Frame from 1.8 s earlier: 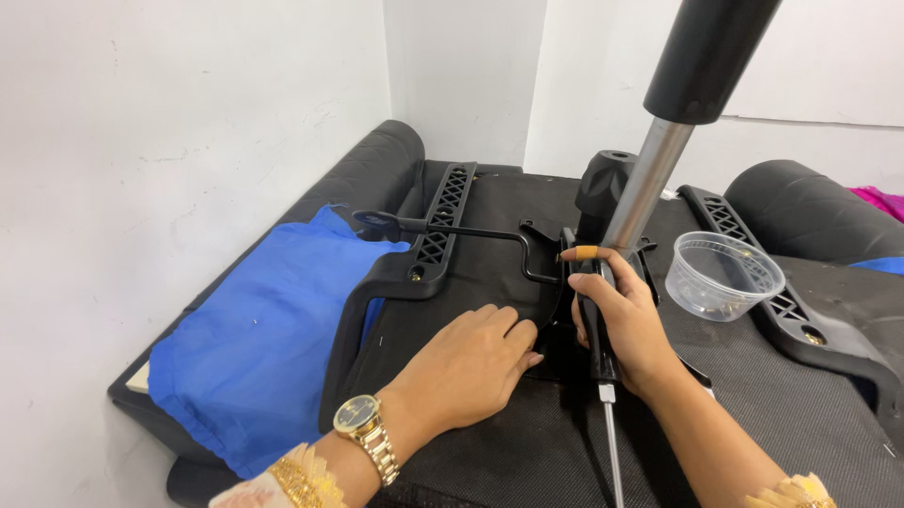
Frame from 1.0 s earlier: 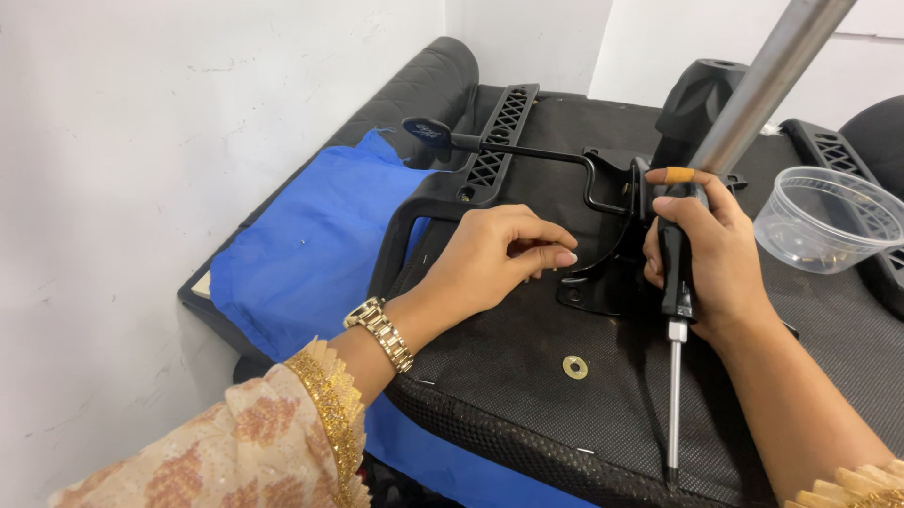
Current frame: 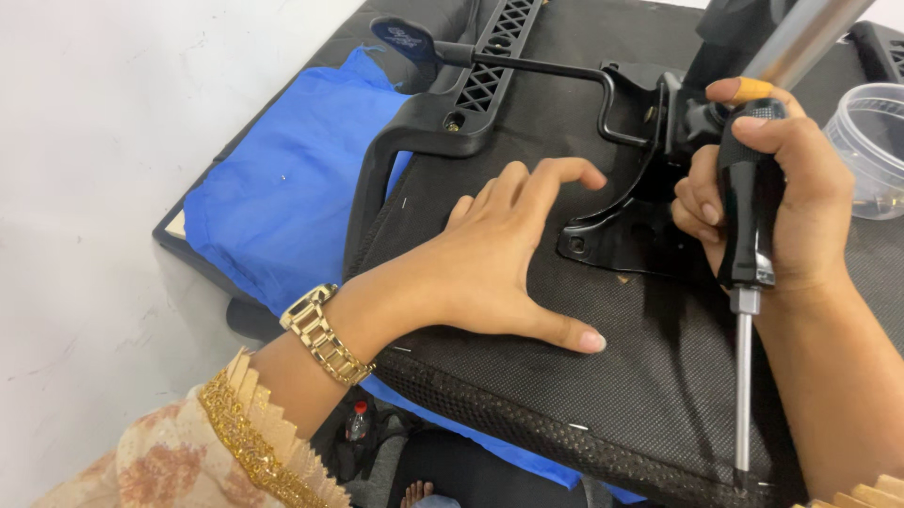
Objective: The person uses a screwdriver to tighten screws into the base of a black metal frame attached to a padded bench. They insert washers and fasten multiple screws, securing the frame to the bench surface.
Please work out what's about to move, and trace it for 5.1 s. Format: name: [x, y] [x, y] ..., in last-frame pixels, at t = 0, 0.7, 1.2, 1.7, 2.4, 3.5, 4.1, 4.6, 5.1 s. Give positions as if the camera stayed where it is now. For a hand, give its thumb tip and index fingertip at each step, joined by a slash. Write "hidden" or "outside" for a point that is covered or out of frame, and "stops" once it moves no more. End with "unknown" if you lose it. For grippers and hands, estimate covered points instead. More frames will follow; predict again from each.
black-handled screwdriver: [746, 275] [759, 283] [755, 282] [708, 232] [686, 225] [838, 244] [891, 245] stops
brass washer: [578, 301] [575, 245] [595, 209] [594, 218] [615, 243] [600, 168] stops
left hand: [592, 355]/[600, 176] [581, 238]/[559, 233] [596, 199]/[579, 198] [594, 213]/[574, 213] [617, 231]/[599, 228] [603, 153]/[592, 163] [601, 158]/[583, 166] [607, 166]/[591, 174] [604, 163]/[591, 170]
right hand: [754, 122]/[722, 90] [779, 138]/[744, 95] [782, 142]/[757, 99] [772, 152]/[896, 120] [731, 128]/[856, 65] [769, 213]/[835, 87] [707, 89]/[796, 80] [716, 86]/[795, 83] [715, 93]/[806, 80]

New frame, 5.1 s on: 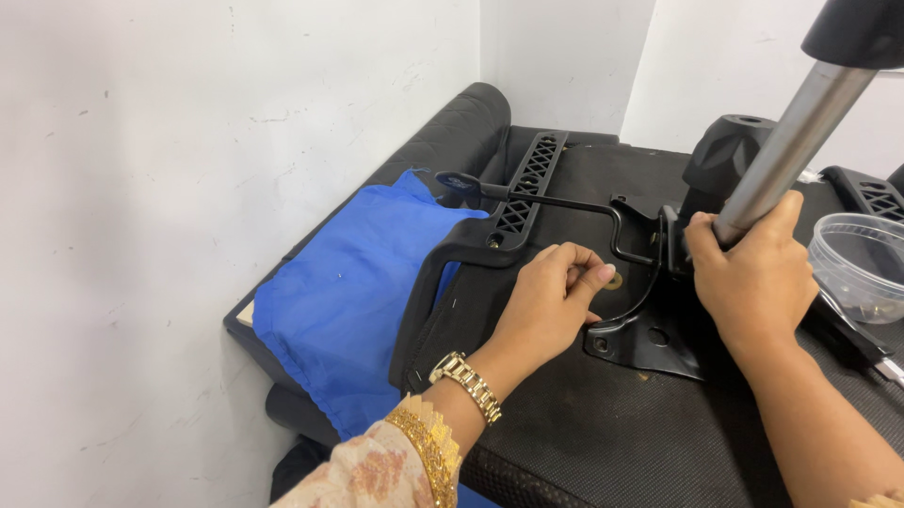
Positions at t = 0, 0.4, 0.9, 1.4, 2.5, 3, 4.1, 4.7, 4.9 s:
brass washer: [612, 279] [602, 282] [615, 310] [605, 334] stops
brass screw: hidden hidden hidden hidden hidden hidden [620, 298] [614, 322] [613, 323]
left hand: [614, 271]/[603, 276] [596, 272]/[596, 279] [615, 304]/[601, 301] [606, 329]/[587, 326] [613, 329]/[585, 333] [555, 274]/[559, 226] [606, 266]/[604, 262] [602, 254]/[600, 255] [603, 255]/[599, 256]
right hand: [698, 220]/[767, 214] [695, 225]/[763, 204] [698, 224]/[758, 196] [702, 223]/[764, 202] [704, 224]/[759, 203] [763, 233]/[813, 211] [639, 285]/[636, 283] [633, 319]/[632, 308] [627, 319]/[627, 310]

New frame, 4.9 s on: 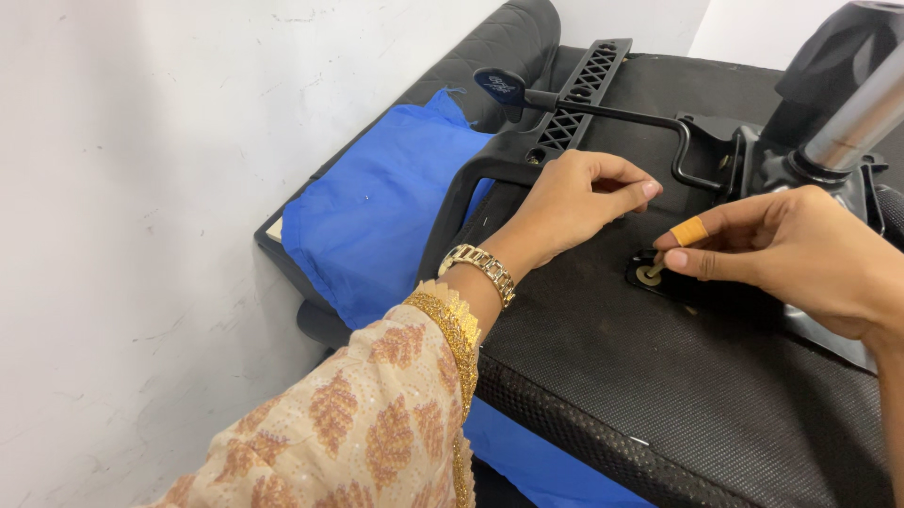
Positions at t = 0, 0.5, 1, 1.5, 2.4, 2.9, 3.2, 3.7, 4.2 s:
left hand: [656, 189]/[649, 192] [656, 184]/[651, 189] [655, 184]/[650, 188] [652, 189]/[645, 194] [652, 194]/[646, 197] [656, 194]/[648, 201] [658, 197]/[651, 199] [658, 197]/[648, 199] [661, 216]/[663, 206]
right hand: [674, 264]/[673, 254] [659, 278]/[669, 264] [641, 279]/[659, 264] [649, 283]/[652, 262] [626, 279]/[664, 267] [638, 288]/[650, 254] [646, 284]/[650, 266] [647, 282]/[654, 255] [679, 273]/[680, 245]

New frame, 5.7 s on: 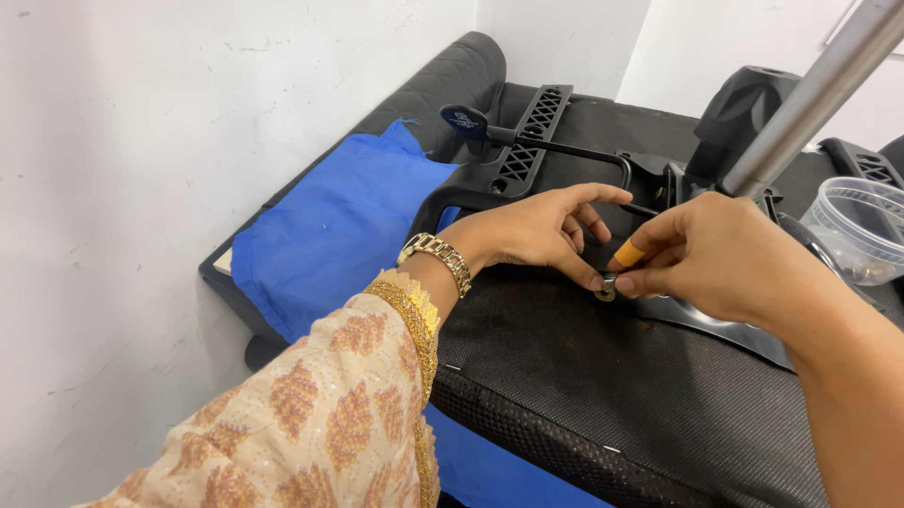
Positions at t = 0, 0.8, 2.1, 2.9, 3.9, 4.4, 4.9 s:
black-handled screwdriver: [822, 257] [822, 257] [822, 257] [806, 261] [740, 134] [700, 133] [678, 141]
left hand: [593, 293]/[625, 200] [590, 290]/[630, 176] [579, 289]/[631, 179] [609, 298]/[610, 277] stops
right hand: [627, 291]/[632, 268] [602, 286]/[633, 279] [580, 289]/[615, 287] [785, 277]/[817, 245] [732, 110]/[804, 46] [670, 114]/[749, 31] [654, 119]/[640, 62]

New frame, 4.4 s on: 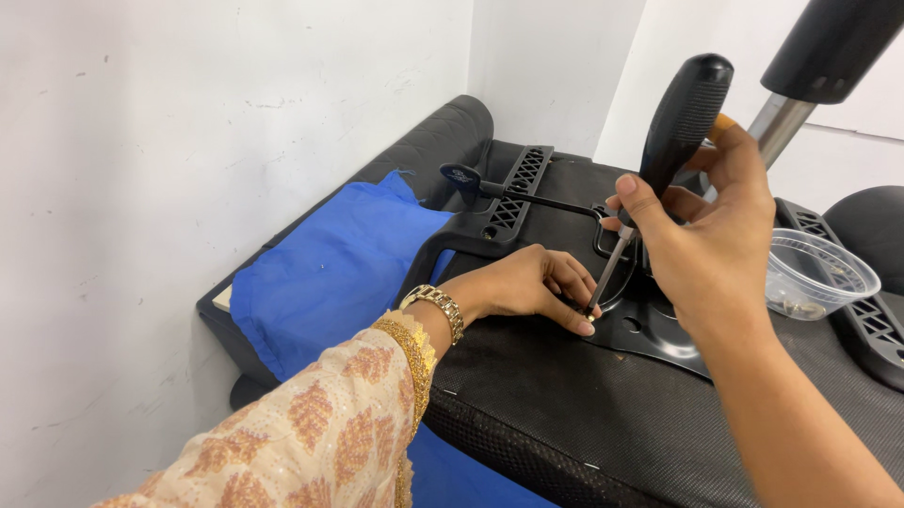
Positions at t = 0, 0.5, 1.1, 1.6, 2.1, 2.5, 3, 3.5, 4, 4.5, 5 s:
black-handled screwdriver: [647, 198] [633, 201] [616, 201] [611, 195] [669, 195] [652, 182] [632, 177] [635, 192] [629, 191] [600, 190] [622, 191]
left hand: [588, 335]/[592, 317] [587, 332]/[592, 316] [594, 333]/[585, 321] [589, 331]/[583, 320] [594, 330]/[592, 317] [595, 335]/[591, 321] [595, 335]/[597, 324] [617, 275]/[626, 252] [623, 265]/[626, 271] [622, 258]/[641, 256] [629, 267]/[651, 268]
right hand: [629, 179]/[688, 120] [617, 183]/[607, 136] [589, 217]/[608, 196] [582, 210]/[588, 199] [611, 192]/[670, 140] [623, 156]/[686, 49] [607, 110]/[640, 61] [647, 49]/[690, 72] [682, 37]/[650, 81] [646, 45]/[625, 79] [677, 8]/[677, 91]

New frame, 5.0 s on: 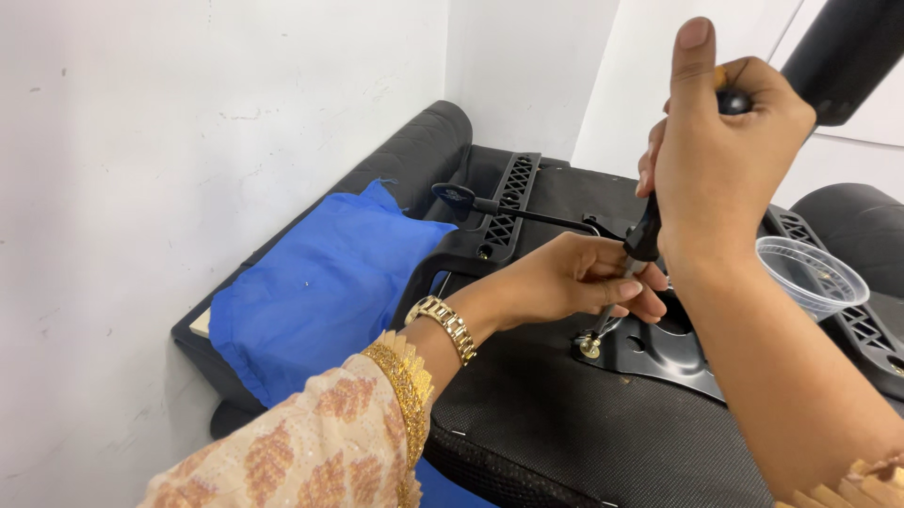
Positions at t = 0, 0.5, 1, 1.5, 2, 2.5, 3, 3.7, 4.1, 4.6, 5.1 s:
black-handled screwdriver: [650, 230] [658, 215] [655, 217] [652, 223] [630, 222] [633, 231] [632, 227] [633, 209] [644, 207] [675, 199] [627, 198]
brass screw: [590, 344] [597, 333] [600, 330] [598, 321] [583, 319] [584, 328] [582, 318] [581, 296] [616, 299] [666, 280] [597, 275]
left hand: [636, 288]/[656, 286] [633, 263]/[660, 263] [621, 260]/[641, 272] [604, 237]/[651, 251] [593, 231]/[648, 251] [600, 235]/[651, 245] [600, 224]/[654, 241] [602, 194]/[654, 217] [609, 184]/[651, 200] [597, 171]/[649, 197] [604, 197]/[645, 214]
right hand: [694, 31]/[688, 113] [705, 15]/[699, 87] [677, 46]/[679, 101] [700, 42]/[665, 116] [656, 103]/[642, 101] [670, 140]/[675, 114] [700, 111]/[679, 92] [669, 101]/[691, 86] [695, 87]/[671, 75] [684, 95]/[683, 85] [659, 84]/[645, 92]

